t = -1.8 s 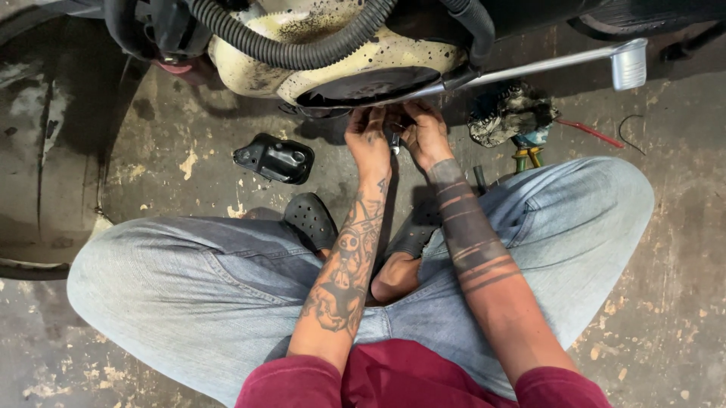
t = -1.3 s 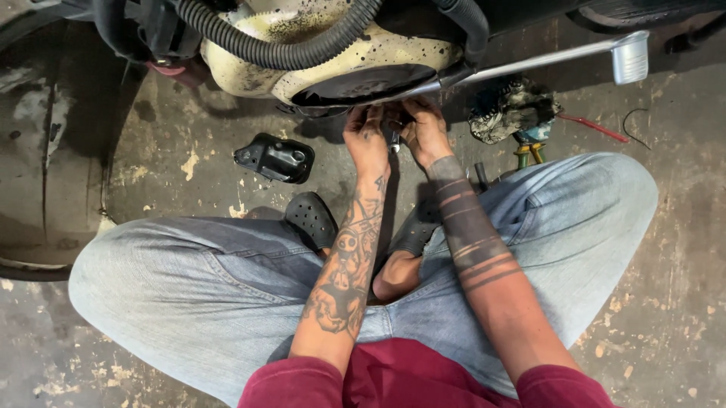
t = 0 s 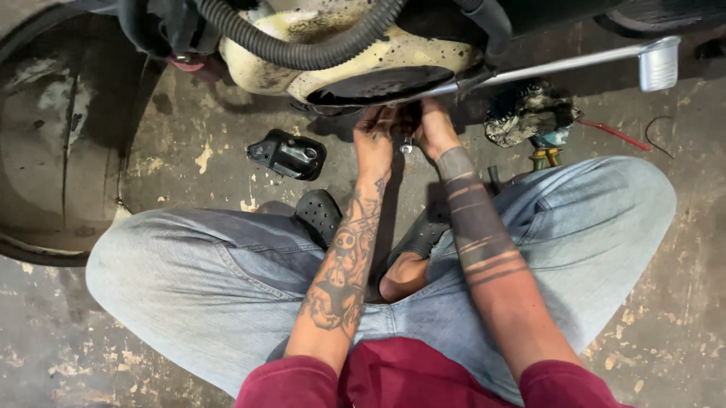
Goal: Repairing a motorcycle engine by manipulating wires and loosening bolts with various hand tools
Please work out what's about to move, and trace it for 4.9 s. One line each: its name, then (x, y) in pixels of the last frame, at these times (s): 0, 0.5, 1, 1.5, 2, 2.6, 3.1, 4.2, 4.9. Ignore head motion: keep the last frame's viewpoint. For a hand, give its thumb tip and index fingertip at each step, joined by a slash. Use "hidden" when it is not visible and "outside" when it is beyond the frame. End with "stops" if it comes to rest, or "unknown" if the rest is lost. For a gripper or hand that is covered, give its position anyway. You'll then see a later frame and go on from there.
left hand: (391, 114)/(390, 101) (388, 114)/(387, 103) (388, 112)/(389, 105) (385, 111)/(388, 102) (379, 107)/(375, 101) (383, 106)/(384, 101) stops
right hand: (418, 89)/(405, 87) (412, 90)/(413, 109) (417, 94)/(413, 104) (412, 93)/(407, 91) (411, 95)/(403, 91) (412, 102)/(405, 103) (419, 87)/(417, 90) (421, 87)/(414, 100) (412, 93)/(407, 84)

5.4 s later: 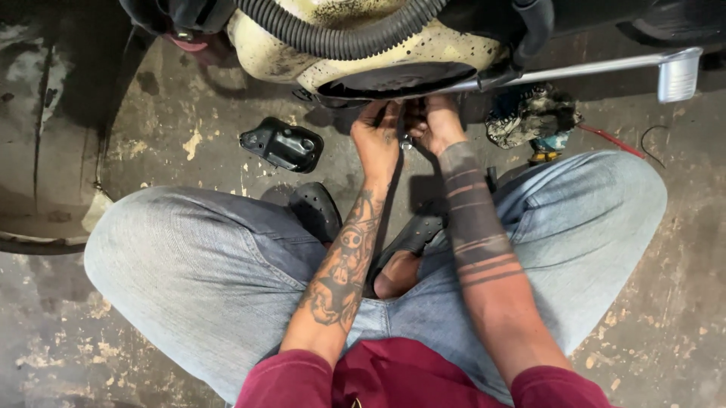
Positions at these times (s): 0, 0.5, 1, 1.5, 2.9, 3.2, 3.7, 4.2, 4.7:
green and yellow handled pliers: (544, 156) (544, 156) (544, 156) (544, 156) (544, 156) (546, 161) (469, 165) (364, 121) (355, 105)
left hand: (397, 105)/(397, 102) (394, 101)/(394, 96) (397, 97)/(394, 96) (388, 110)/(380, 98) (438, 148)/(438, 135) (458, 159)/(460, 144) (496, 162)/(468, 172) (350, 153)/(358, 126) (347, 140)/(354, 110)
right hand: (423, 86)/(418, 96) (413, 98)/(408, 92) (424, 86)/(417, 96) (460, 91)/(451, 106) (544, 183)/(560, 175) (541, 176)/(566, 176) (470, 168)/(465, 175) (392, 183)/(395, 161) (418, 172)/(411, 160)

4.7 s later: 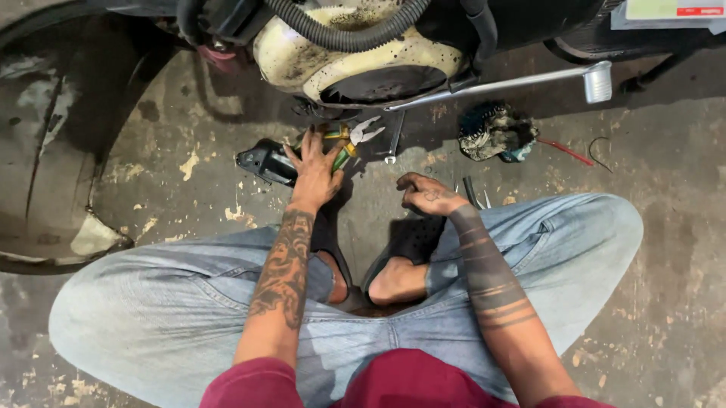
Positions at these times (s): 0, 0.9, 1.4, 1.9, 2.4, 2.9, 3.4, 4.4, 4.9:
silver open-end wrench: (397, 134) (397, 134) (397, 134) (397, 134) (397, 134) (397, 134) (397, 134) (396, 142) (377, 127)
green and yellow handled pliers: (345, 141) (359, 131) (361, 130) (361, 133) (352, 134) (347, 134) (356, 152) (336, 123) (336, 119)
left hand: (338, 172)/(344, 145) (360, 160)/(352, 139) (366, 159)/(340, 131) (362, 158)/(343, 129) (355, 158)/(332, 129) (349, 159)/(335, 136) (360, 162)/(343, 158) (347, 144)/(332, 143) (348, 142)/(331, 142)
right hand: (405, 200)/(398, 188) (411, 198)/(403, 187) (412, 196)/(405, 184) (409, 182)/(407, 186) (418, 190)/(409, 179) (417, 186)/(412, 180) (391, 164)/(397, 165) (387, 155)/(389, 145) (361, 144)/(377, 128)

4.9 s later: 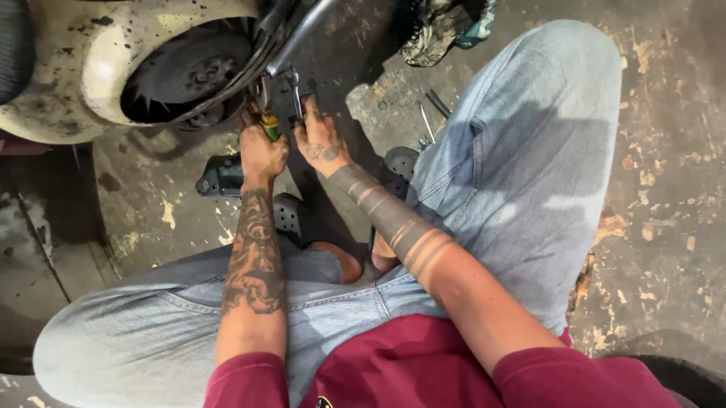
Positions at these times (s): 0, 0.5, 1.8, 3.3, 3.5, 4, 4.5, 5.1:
silver open-end wrench: (298, 104) (300, 100) (297, 99) (308, 98) (328, 119) (347, 56) (383, 95) (309, 121)
green and yellow handled pliers: (267, 118) (275, 123) (272, 127) (278, 129) (278, 129) (281, 128) (284, 131) (274, 128)
left hand: (287, 134)/(275, 142) (295, 139)/(271, 135) (289, 139)/(279, 147) (294, 142)/(281, 147) (293, 145)/(277, 144) (293, 147)/(275, 133) (300, 149)/(267, 127) (293, 145)/(259, 125)
right hand: (299, 128)/(305, 103) (296, 126)/(301, 100) (293, 106)/(296, 101) (299, 95)/(305, 89) (312, 104)/(312, 104) (374, 46)/(366, 45) (365, 118)/(364, 116) (310, 139)/(306, 133)

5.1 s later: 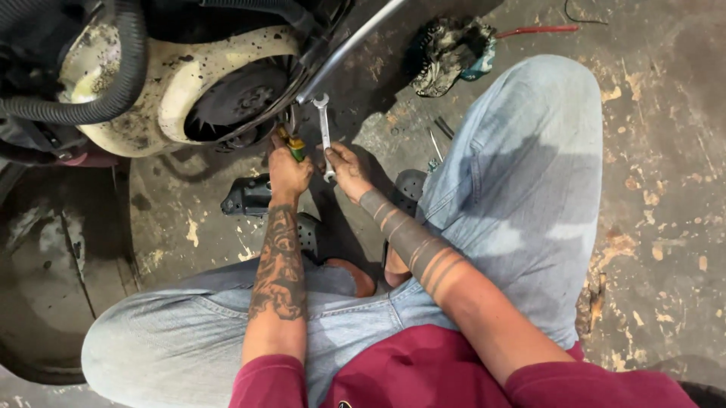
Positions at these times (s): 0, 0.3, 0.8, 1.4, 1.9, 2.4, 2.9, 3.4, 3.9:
silver open-end wrench: (324, 136) (333, 142) (332, 140) (323, 134) (322, 129) (319, 127) (330, 129) (357, 123) (324, 136)
left hand: (310, 158)/(278, 139) (309, 160)/(277, 142) (314, 161)/(285, 147) (309, 164)/(299, 169) (310, 165)/(297, 167) (311, 166)/(302, 175) (310, 166)/(288, 159) (309, 165)/(299, 171) (305, 168)/(289, 164)
right hand: (326, 153)/(322, 147) (329, 164)/(329, 155) (328, 160)/(334, 154) (316, 152)/(330, 151) (318, 138)/(333, 145) (315, 153)/(323, 152) (330, 152)/(338, 152) (354, 142)/(352, 136) (325, 157)/(329, 143)

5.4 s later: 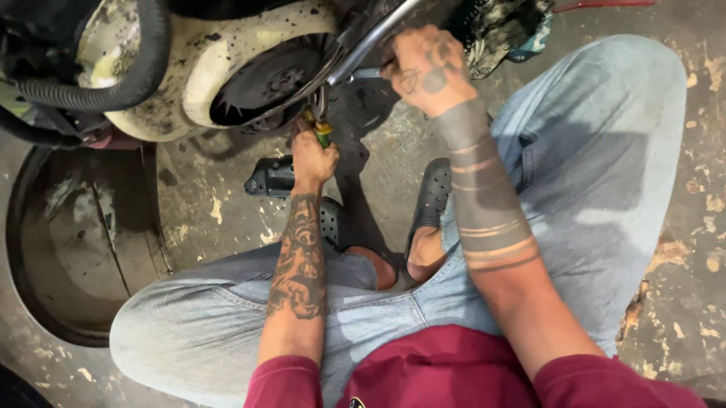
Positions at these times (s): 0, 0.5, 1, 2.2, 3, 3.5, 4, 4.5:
silver open-end wrench: (377, 73) (370, 117) (338, 116) (333, 109) (355, 124) (371, 86) (410, 124) (409, 109)
green and yellow handled pliers: (320, 127) (310, 126) (304, 128) (307, 135) stops
left hand: (330, 144)/(314, 135) (326, 143)/(300, 126) (321, 145)/(304, 143) (319, 151)/(308, 157) (321, 151)/(306, 151) (319, 148)/(304, 144) (318, 152)/(296, 129) (322, 152)/(291, 129)
right hand: (390, 65)/(398, 55) (371, 136)/(374, 115) (331, 135)/(340, 139) (329, 124)/(337, 129) (357, 127)/(358, 132) (390, 91)/(397, 105) (438, 140)/(417, 131) (410, 123)/(411, 117)

